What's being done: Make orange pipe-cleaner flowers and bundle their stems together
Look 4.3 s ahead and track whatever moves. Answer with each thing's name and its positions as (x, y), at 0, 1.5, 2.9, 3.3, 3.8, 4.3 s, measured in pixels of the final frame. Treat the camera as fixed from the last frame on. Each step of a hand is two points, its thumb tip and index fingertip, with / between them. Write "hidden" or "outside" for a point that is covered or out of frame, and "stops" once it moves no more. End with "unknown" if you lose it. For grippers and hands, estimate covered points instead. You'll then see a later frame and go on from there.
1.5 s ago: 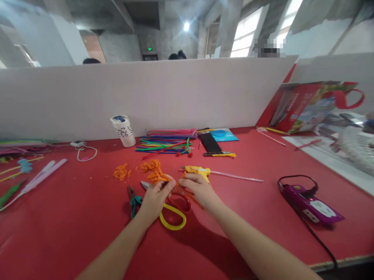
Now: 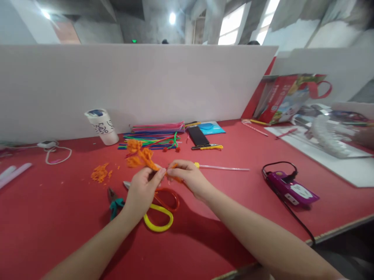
orange pipe-cleaner flower bunch: (153, 166) (160, 176) (155, 171) (158, 174) (160, 169) (157, 175)
left hand: (166, 169)/(164, 177) (167, 178)/(169, 182) (167, 173)/(166, 180) (168, 177)/(170, 183) (167, 173)/(164, 183) (166, 175)/(166, 182)
right hand: (168, 172)/(169, 176) (170, 176)/(171, 183) (172, 176)/(172, 181) (170, 177)/(170, 183) (173, 177)/(174, 183) (172, 175)/(174, 181)

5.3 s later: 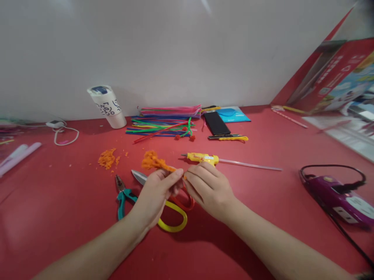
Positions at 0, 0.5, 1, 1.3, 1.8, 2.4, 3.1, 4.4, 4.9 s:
left hand: (183, 170)/(180, 181) (183, 176)/(184, 184) (184, 177)/(183, 183) (182, 169)/(179, 178) (184, 175)/(186, 182) (183, 171)/(179, 180) (184, 175)/(182, 179) (179, 168)/(176, 177) (175, 165)/(174, 175)
right hand: (188, 180)/(184, 190) (189, 178)/(190, 184) (189, 180)/(191, 184) (189, 179)/(186, 186) (188, 176)/(188, 181) (187, 177)/(188, 183) (186, 182)/(190, 184) (185, 174)/(185, 179) (187, 181)/(186, 181)

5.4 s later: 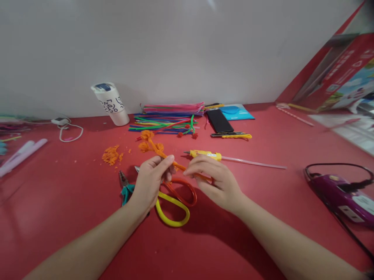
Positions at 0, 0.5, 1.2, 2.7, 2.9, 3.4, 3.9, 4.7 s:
left hand: (174, 158)/(172, 171) (176, 158)/(170, 172) (181, 162)/(175, 176) (180, 163)/(181, 169) (181, 163)/(180, 170) (182, 165)/(182, 173) (180, 162)/(178, 172) (186, 170)/(184, 172)
right hand: (200, 179)/(187, 181) (187, 179)/(179, 179) (182, 184)/(184, 185) (190, 174)/(191, 176) (189, 173)/(190, 177) (185, 174)/(187, 183) (187, 176)/(188, 181) (191, 173)/(193, 175)

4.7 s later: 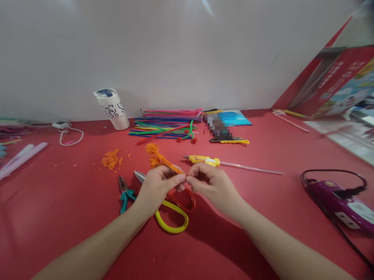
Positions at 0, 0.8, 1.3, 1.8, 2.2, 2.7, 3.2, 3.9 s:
orange pipe-cleaner flower bunch: (168, 164) (162, 162) (168, 167) (168, 170) (168, 174) (167, 169) (167, 169) (164, 177)
left hand: (185, 175)/(183, 178) (176, 166)/(173, 173) (183, 173)/(180, 180) (180, 175)/(179, 179) (184, 180)/(184, 182) (182, 174)/(182, 172) (182, 176)/(184, 174) (181, 177)/(184, 181)
right hand: (190, 178)/(192, 180) (185, 185)/(176, 185) (189, 183)/(181, 185) (191, 179)/(188, 179) (189, 179)/(192, 183) (191, 175)/(188, 174) (195, 176)/(189, 181) (189, 179)/(184, 182)

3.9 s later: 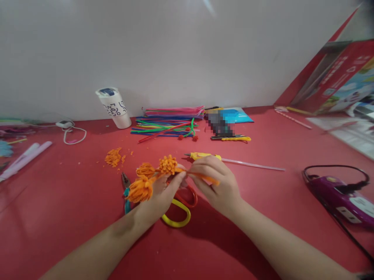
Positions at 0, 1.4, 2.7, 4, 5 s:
orange pipe-cleaner flower bunch: (167, 173) (169, 167) (167, 164) stops

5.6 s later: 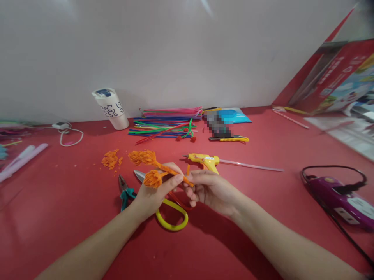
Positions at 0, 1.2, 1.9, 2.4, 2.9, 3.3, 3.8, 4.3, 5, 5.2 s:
left hand: (182, 176)/(184, 180) (182, 175)/(184, 185) (178, 173)/(181, 180) (180, 174)/(183, 182) (182, 172)/(180, 183) (182, 172)/(178, 181) (178, 172)/(177, 178) (182, 177)/(183, 182) (182, 170)/(178, 182) (181, 168)/(177, 182)
right hand: (185, 178)/(187, 186) (188, 178)/(190, 184) (183, 180)/(183, 189) (186, 176)/(190, 184) (187, 175)/(190, 181) (188, 179)/(183, 185) (182, 178)/(181, 182) (182, 175)/(185, 188) (187, 172)/(190, 183) (186, 181)/(185, 190)

